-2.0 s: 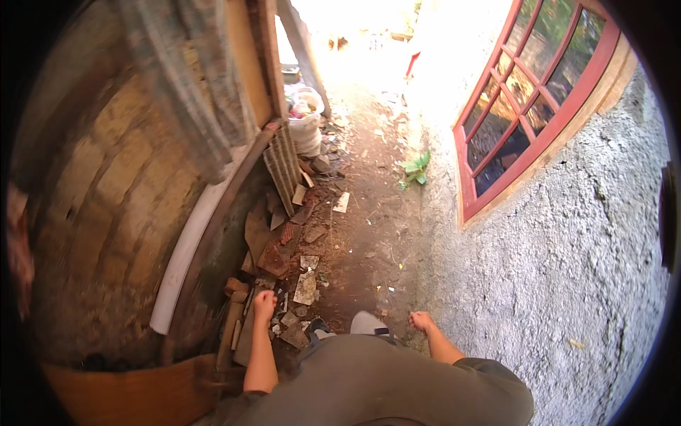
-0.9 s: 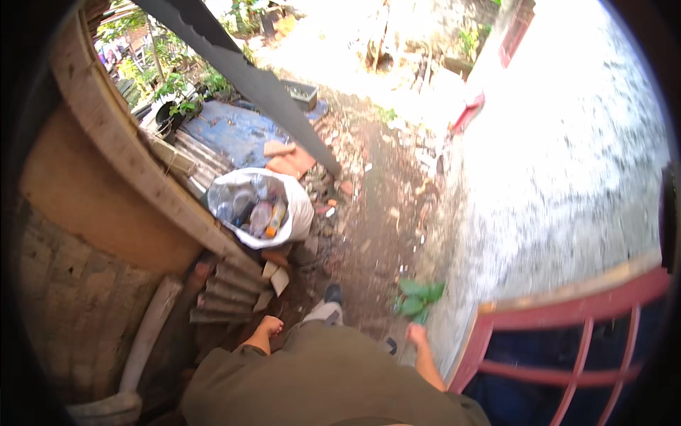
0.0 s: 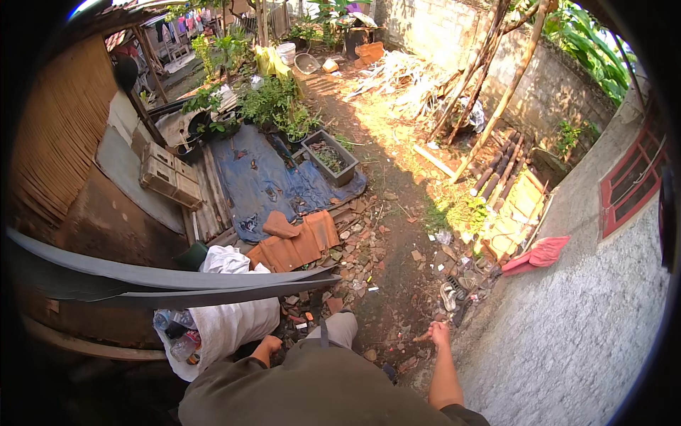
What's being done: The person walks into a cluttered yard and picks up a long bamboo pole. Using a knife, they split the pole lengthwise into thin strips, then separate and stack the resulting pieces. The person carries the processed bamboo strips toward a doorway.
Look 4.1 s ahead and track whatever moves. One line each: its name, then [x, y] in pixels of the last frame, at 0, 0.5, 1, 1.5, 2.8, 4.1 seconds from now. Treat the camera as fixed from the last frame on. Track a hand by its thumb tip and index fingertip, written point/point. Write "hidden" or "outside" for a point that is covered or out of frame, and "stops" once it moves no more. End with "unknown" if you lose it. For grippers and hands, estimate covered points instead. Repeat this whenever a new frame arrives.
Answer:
left hand: [281, 343]/[283, 345] [349, 214]/[351, 216] [359, 186]/[359, 188] [363, 156]/[367, 157] [313, 82]/[313, 84] [260, 64]/[262, 64]
right hand: [431, 323]/[427, 325] [433, 267]/[431, 273] [440, 178]/[441, 181] [403, 107]/[403, 109] [344, 63]/[345, 64] [269, 32]/[270, 34]

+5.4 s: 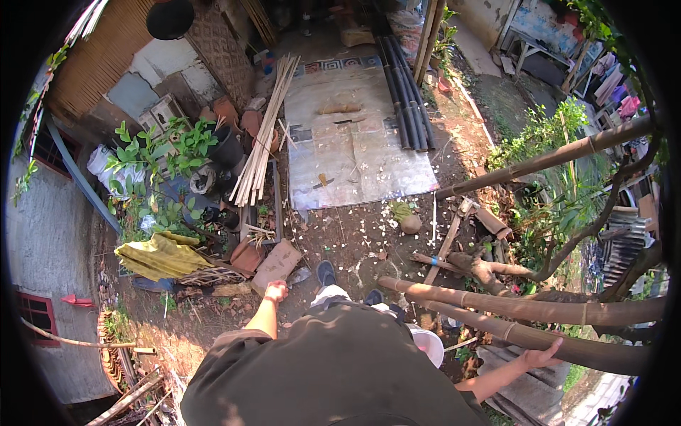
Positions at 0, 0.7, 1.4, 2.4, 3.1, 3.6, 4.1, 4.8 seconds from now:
long split bamboo pole: [537, 340] [495, 298] [455, 133] outside [264, 85] [303, 53] [336, 56] [339, 50]
left hand: [286, 282]/[289, 282] [252, 260]/[256, 261] [257, 211]/[260, 210] [235, 157]/[238, 156] [181, 40]/[180, 36] [246, 5]/[249, 1] outside outside
right hand: [561, 341]/[569, 338] [534, 306]/[544, 291] [433, 127]/[455, 119] [351, 90]/[363, 70] [331, 108]/[338, 89] [343, 97]/[346, 78] [350, 86]/[362, 73] [345, 81]/[359, 69]

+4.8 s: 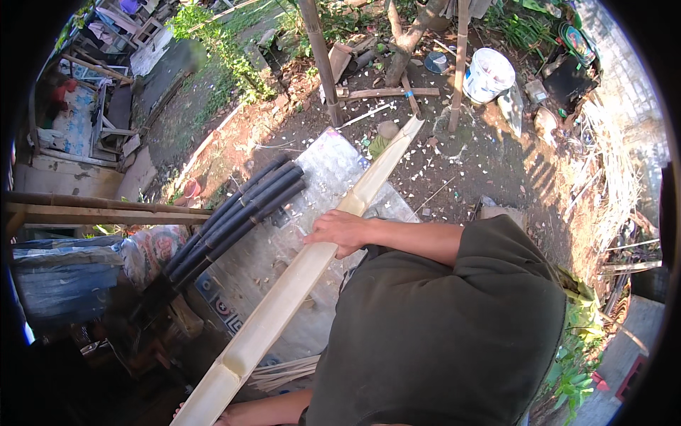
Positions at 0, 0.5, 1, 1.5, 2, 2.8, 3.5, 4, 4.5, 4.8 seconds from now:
long split bamboo pole: [285, 298] [259, 325] [198, 360] [176, 355] [181, 335] [171, 329] [169, 322] [167, 316] [132, 308] [118, 313]
black-handled machete: hidden hidden hidden hidden hidden hidden hidden [149, 320] [207, 351] [163, 333]
left hand: outside/[175, 408] [193, 415]/[178, 395] [197, 373]/[189, 369] [192, 348]/[188, 346] [166, 379]/[168, 373] [170, 339]/[171, 334] [179, 338]/[182, 333] [158, 326]/[157, 320] [103, 318]/[102, 308] [84, 326]/[79, 312]
right hand: [339, 253]/[307, 240] [326, 261]/[302, 248] [216, 296]/[200, 276] [159, 364]/[160, 359] [171, 339]/[178, 335] [174, 319]/[175, 313] [170, 325]/[171, 321] [156, 337]/[159, 335] [210, 370]/[215, 363] [179, 357]/[179, 348]

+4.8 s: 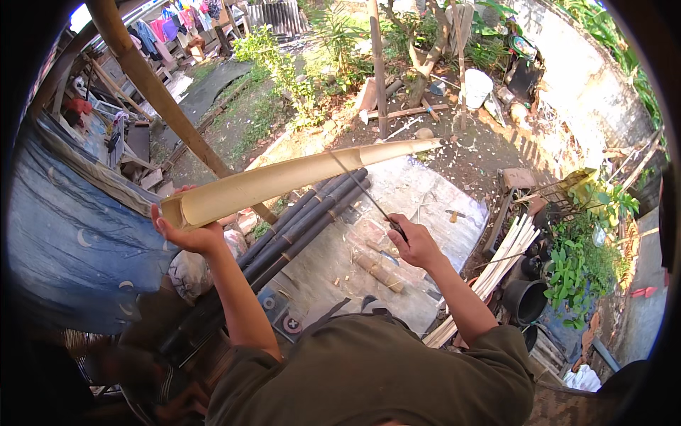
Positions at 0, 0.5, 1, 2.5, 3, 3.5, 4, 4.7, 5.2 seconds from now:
long split bamboo pole: [293, 174] [301, 139] [277, 127] [365, 168] [337, 160] [315, 147] [312, 154] [305, 187] [319, 234]
black-handled machete: [370, 198] [384, 172] [357, 150] [395, 185] [429, 181] [426, 179] [405, 168] [432, 197] [422, 200]
left hand: [159, 221]/[156, 202] [139, 179]/[143, 145] [135, 163]/[147, 131] [374, 174]/[334, 156] [327, 154]/[325, 151] [317, 139]/[310, 140] [318, 144]/[314, 144] [307, 181]/[306, 172] [275, 245]/[276, 228]
right hand: [387, 237]/[390, 219] [406, 201]/[407, 193] [386, 181]/[388, 171] [389, 170]/[384, 179] [434, 198]/[434, 200] [435, 190]/[436, 188] [428, 181]/[427, 179] [429, 198]/[425, 201] [422, 180]/[414, 191]

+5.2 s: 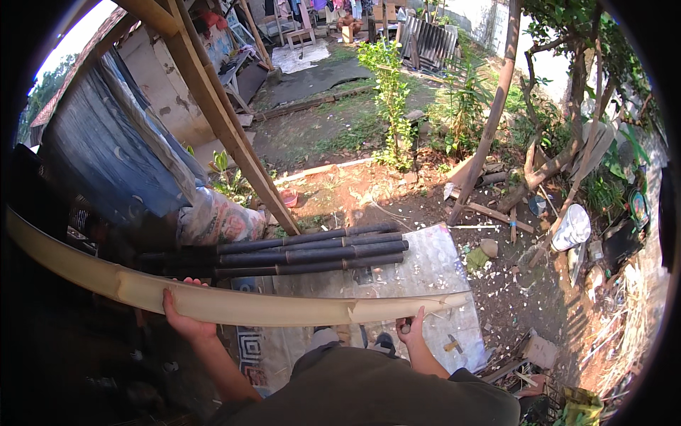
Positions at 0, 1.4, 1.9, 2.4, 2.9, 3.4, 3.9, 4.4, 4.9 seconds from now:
long split bamboo pole: [208, 305] [283, 281] [275, 272] [273, 270] [229, 284] [211, 294] [211, 289] [214, 246] [214, 251]
black-handled machete: [406, 324] [469, 268] [406, 291] [397, 295] [446, 272] [344, 269] [347, 277] [360, 232] [371, 294]
left hand: [163, 289]/[177, 277] [191, 285]/[206, 273] [193, 270]/[205, 258] [198, 264]/[206, 259] [207, 275]/[214, 270] [218, 284]/[224, 281] [225, 284]/[231, 284] [280, 275]/[277, 273] [282, 282]/[280, 281]
right hand: [423, 305]/[407, 309] [461, 307]/[468, 297] [423, 326]/[430, 313] [420, 331]/[426, 318] [428, 310]/[438, 309] [368, 298]/[373, 286] [372, 304]/[380, 292] [398, 273]/[410, 259] [392, 333]/[396, 330]

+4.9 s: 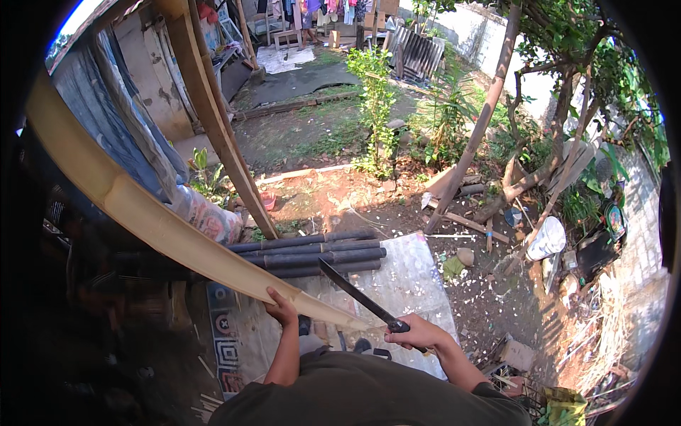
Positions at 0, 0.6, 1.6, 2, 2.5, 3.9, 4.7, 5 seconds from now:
long split bamboo pole: [197, 253] [186, 279] [176, 307] [169, 292] [189, 296] [224, 281] [146, 340] [161, 332]
black-handled machete: [365, 300] [374, 268] [337, 282] [353, 175] [477, 261] [410, 314] [261, 314] [297, 355]
thin bamboo sliver: hidden [363, 298] [343, 301] [314, 277] hidden hidden hidden hidden
left hand: [269, 288]/[265, 286] [271, 290]/[267, 288] [204, 296]/[207, 293] [217, 288]/[220, 284] [197, 296]/[201, 291] [148, 312]/[151, 263] [74, 353]/[77, 324] [53, 348]/[56, 317]
right hand: [387, 338]/[390, 336] [395, 309]/[402, 306] [371, 306]/[375, 299] [360, 263]/[363, 260] [473, 291]/[482, 290] [404, 328]/[406, 329] [275, 351]/[276, 344] [290, 340]/[286, 346]

